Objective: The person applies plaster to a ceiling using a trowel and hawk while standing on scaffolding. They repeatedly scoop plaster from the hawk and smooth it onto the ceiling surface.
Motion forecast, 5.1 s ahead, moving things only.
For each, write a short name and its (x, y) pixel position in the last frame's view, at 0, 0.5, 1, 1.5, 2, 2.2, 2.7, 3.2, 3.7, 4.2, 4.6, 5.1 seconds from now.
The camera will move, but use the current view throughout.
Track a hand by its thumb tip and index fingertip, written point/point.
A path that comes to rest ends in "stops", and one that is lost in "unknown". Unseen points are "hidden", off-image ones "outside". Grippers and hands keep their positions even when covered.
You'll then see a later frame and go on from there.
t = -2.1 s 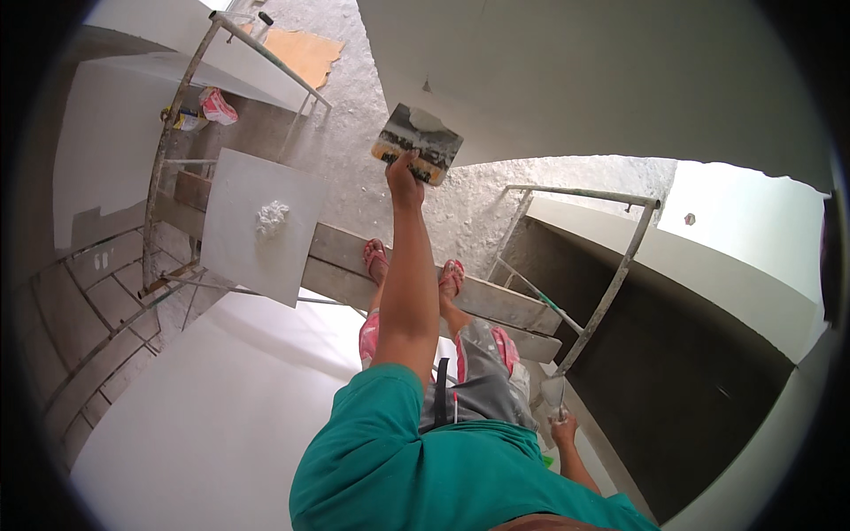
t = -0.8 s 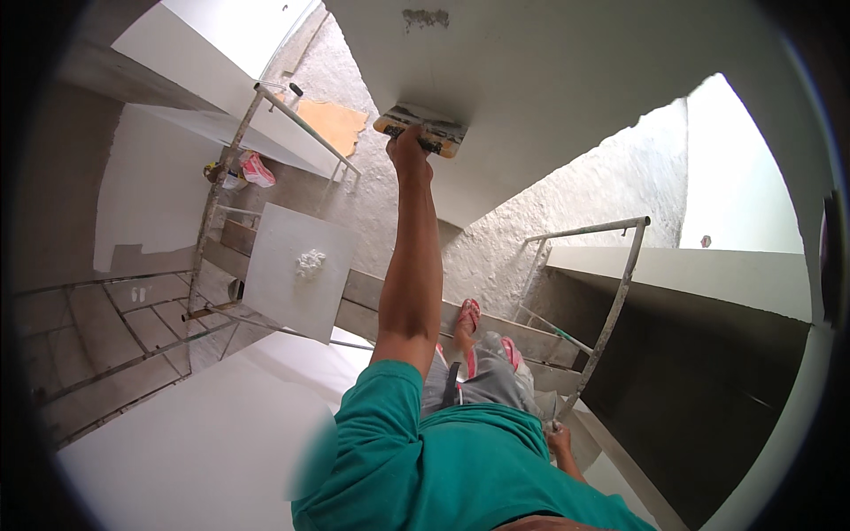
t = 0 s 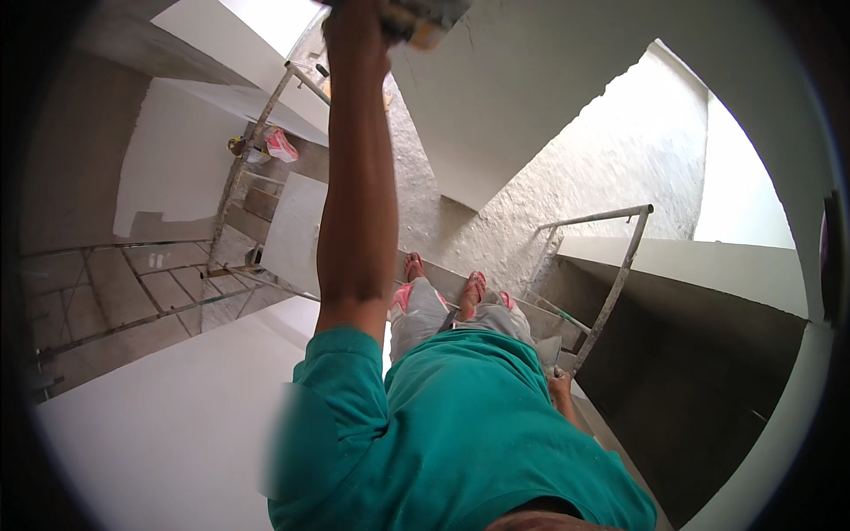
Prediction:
wide plastering blade with orange grip: (418, 19) (428, 158) (435, 139) (415, 90) (408, 104) (405, 110) (452, 152) (449, 122) (446, 159) (451, 139) (431, 120) (442, 149)
metal putty knife: (550, 354) (557, 404) (532, 415) (546, 384) (550, 368) (551, 369) (540, 418) (540, 402) (542, 399) (537, 412) (537, 395) (543, 410)
left hand: (382, 0)/(381, 3) (426, 158)/(425, 157) (432, 138)/(432, 137) (407, 80)/(411, 80) outside/(368, 1) (396, 111)/(393, 105) (447, 151)/(447, 149) (445, 113)/(446, 116) (439, 155)/(438, 154) (446, 134)/(446, 136) (422, 122)/(418, 117) (437, 147)/(438, 149)
right hand: (543, 378)/(555, 366) (543, 424)/(552, 418) (519, 434)/(531, 429) (534, 406)/(541, 400) (542, 389)/(549, 382) (542, 394)/(548, 387) (532, 439)/(541, 433) (528, 423)/(535, 418) (531, 420)/(539, 414) (526, 434)/(532, 429) (529, 416)/(532, 414) (533, 430)/(539, 427)

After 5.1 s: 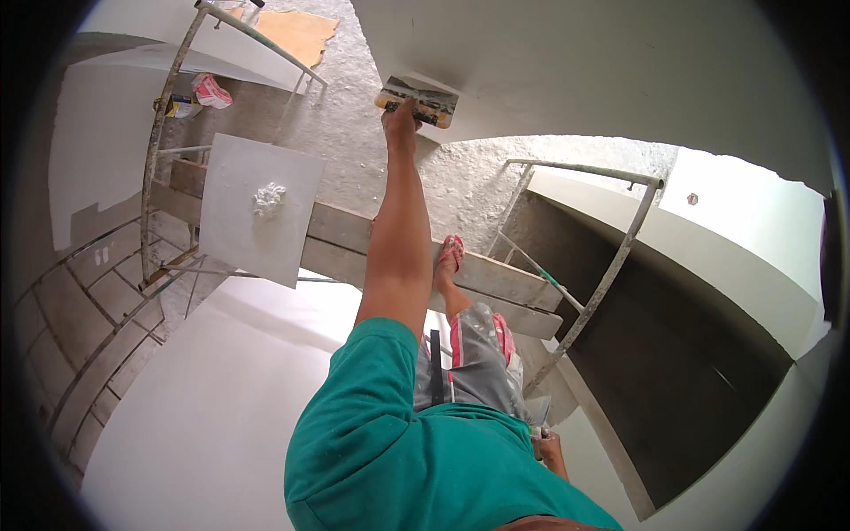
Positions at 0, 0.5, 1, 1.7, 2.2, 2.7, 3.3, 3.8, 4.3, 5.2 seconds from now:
wide plastering blade with orange grip: (417, 101) (408, 63) (372, 102) (391, 79) (356, 9) outside (391, 88) (387, 67) outside (276, 470)
metal putty knife: (539, 413) (537, 404) (539, 397) (537, 404) (546, 377) (547, 364) (538, 411) (532, 399) (547, 363) (594, 357)
left hand: (409, 99)/(409, 101) (401, 51)/(402, 54) (362, 102)/(358, 95) (384, 74)/(382, 77) outside outside (383, 86)/(383, 88) (383, 60)/(382, 65) outside (310, 509)/(204, 426)
right hand: (531, 436)/(536, 430) (526, 430)/(531, 423) (532, 424)/(536, 418) (530, 429)/(534, 422) (541, 403)/(544, 395) (542, 388)/(546, 377) (529, 436)/(534, 432) (523, 425)/(527, 421) (541, 388)/(544, 381) (593, 412)/(613, 360)

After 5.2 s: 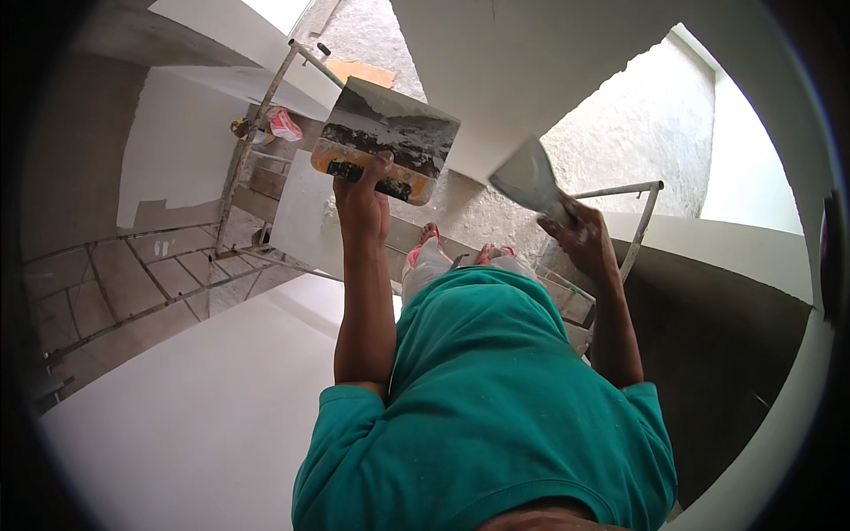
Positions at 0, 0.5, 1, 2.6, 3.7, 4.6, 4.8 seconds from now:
wide plastering blade with orange grip: (385, 139) (448, 169) (417, 184) (461, 126) (462, 61) (429, 106) (441, 121)
metal putty knife: (531, 182) (504, 155) (472, 150) (560, 385) (569, 343) (579, 334) (579, 369)
left hand: (388, 157)/(364, 131) (431, 199)/(443, 159) (393, 191)/(389, 173) (459, 129)/(454, 127) (459, 54)/(457, 57) (421, 107)/(417, 102) (438, 123)/(436, 122)
right hand: (545, 222)/(553, 197) (524, 194)/(529, 161) (487, 185)/(485, 144) (551, 405)/(558, 400) (563, 365)/(572, 355) (576, 359)/(576, 353) (573, 390)/(575, 386)

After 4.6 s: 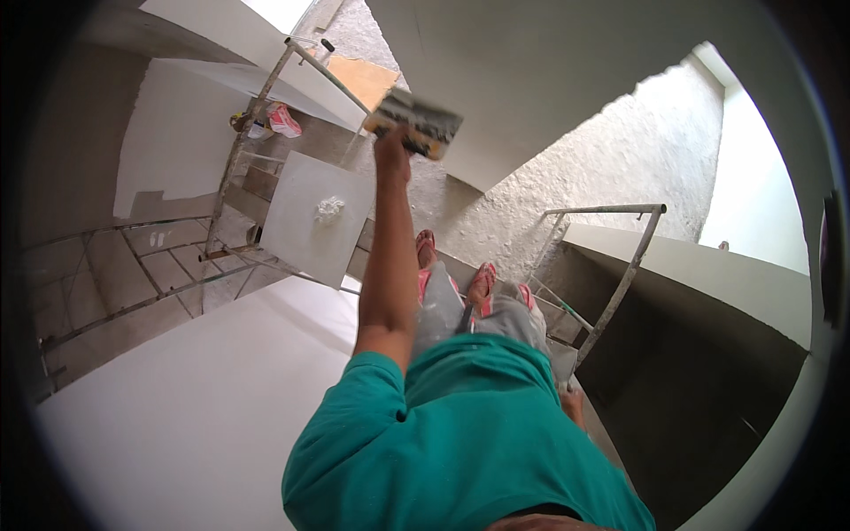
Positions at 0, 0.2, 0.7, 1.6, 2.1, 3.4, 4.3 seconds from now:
wide plastering blade with orange grip: (414, 123) (433, 135) (441, 126) (403, 22) (379, 50) (449, 211) (405, 185)
metal putty knife: (563, 365) (559, 400) (534, 417) (554, 361) (585, 300) (540, 228) (533, 274)
left hand: (405, 125)/(402, 118) (430, 138)/(428, 136) (437, 125)/(438, 125) (389, 5)/(394, 16) (352, 59)/(341, 39) (416, 239)/(448, 209) (393, 201)/(400, 181)
right hand: (557, 391)/(558, 384) (551, 421)/(554, 417) (518, 438)/(529, 433) (545, 385)/(557, 373) (578, 327)/(579, 324) (556, 275)/(567, 239) (530, 299)/(544, 300)

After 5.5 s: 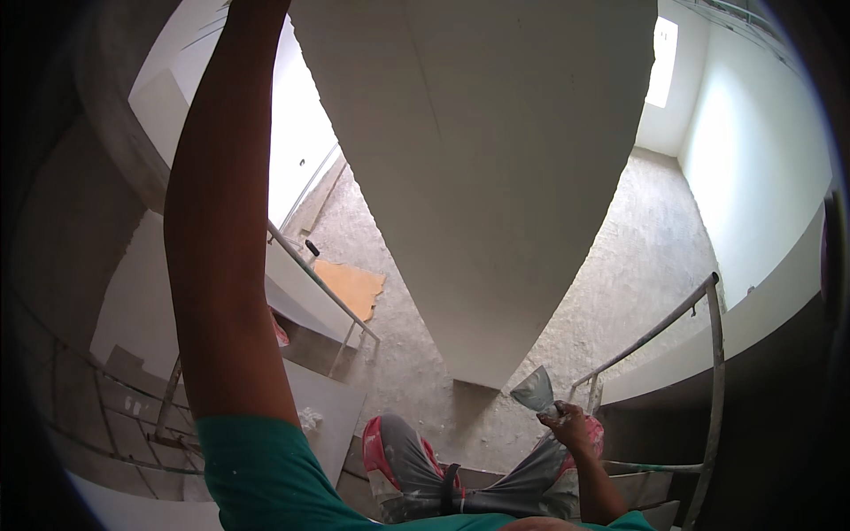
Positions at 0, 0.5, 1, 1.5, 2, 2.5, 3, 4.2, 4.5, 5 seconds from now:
wide plastering blade with orange grip: hidden hidden (424, 193) (438, 331) (470, 380) outside hidden (449, 351) (463, 368) (336, 85)
metal putty knife: (537, 394) (543, 401) (547, 400) (527, 373) (518, 355) (550, 394) (553, 411) (521, 370) (511, 362) (544, 385)
left hand: outside (336, 9)/outside (413, 222)/(435, 185) (442, 349)/(430, 329) (471, 387)/(479, 361) outside outside (452, 373)/(437, 353) (464, 399)/(465, 382) (325, 106)/(327, 72)
right hand: (541, 418)/(553, 409) (546, 424)/(557, 417) (549, 424)/(564, 413) (533, 401)/(540, 394) (530, 386)/(537, 374) (551, 421)/(561, 416) (554, 439)/(565, 433) (527, 399)/(533, 392) (524, 393)/(531, 381) (548, 414)/(553, 407)

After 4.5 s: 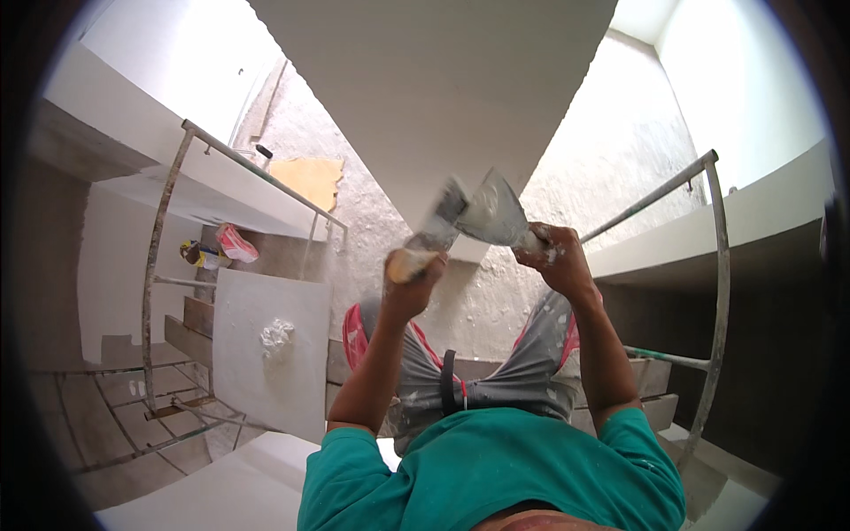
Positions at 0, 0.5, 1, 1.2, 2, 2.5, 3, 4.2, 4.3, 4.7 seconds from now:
wide plastering blade with orange grip: (433, 228) hidden outside (304, 36) (362, 130) hidden hidden hidden hidden hidden
metal putty knife: (495, 215) (541, 246) (550, 280) (545, 278) (555, 282) (552, 273) (549, 283) stops
right hand: (518, 257)/(524, 240) (551, 284)/(554, 274) (554, 317)/(566, 305) (553, 314)/(562, 303) (560, 318)/(569, 311) (558, 312)/(572, 303) (556, 319)/(566, 306) (558, 314)/(571, 300) (556, 314)/(567, 302) (554, 321)/(566, 303)

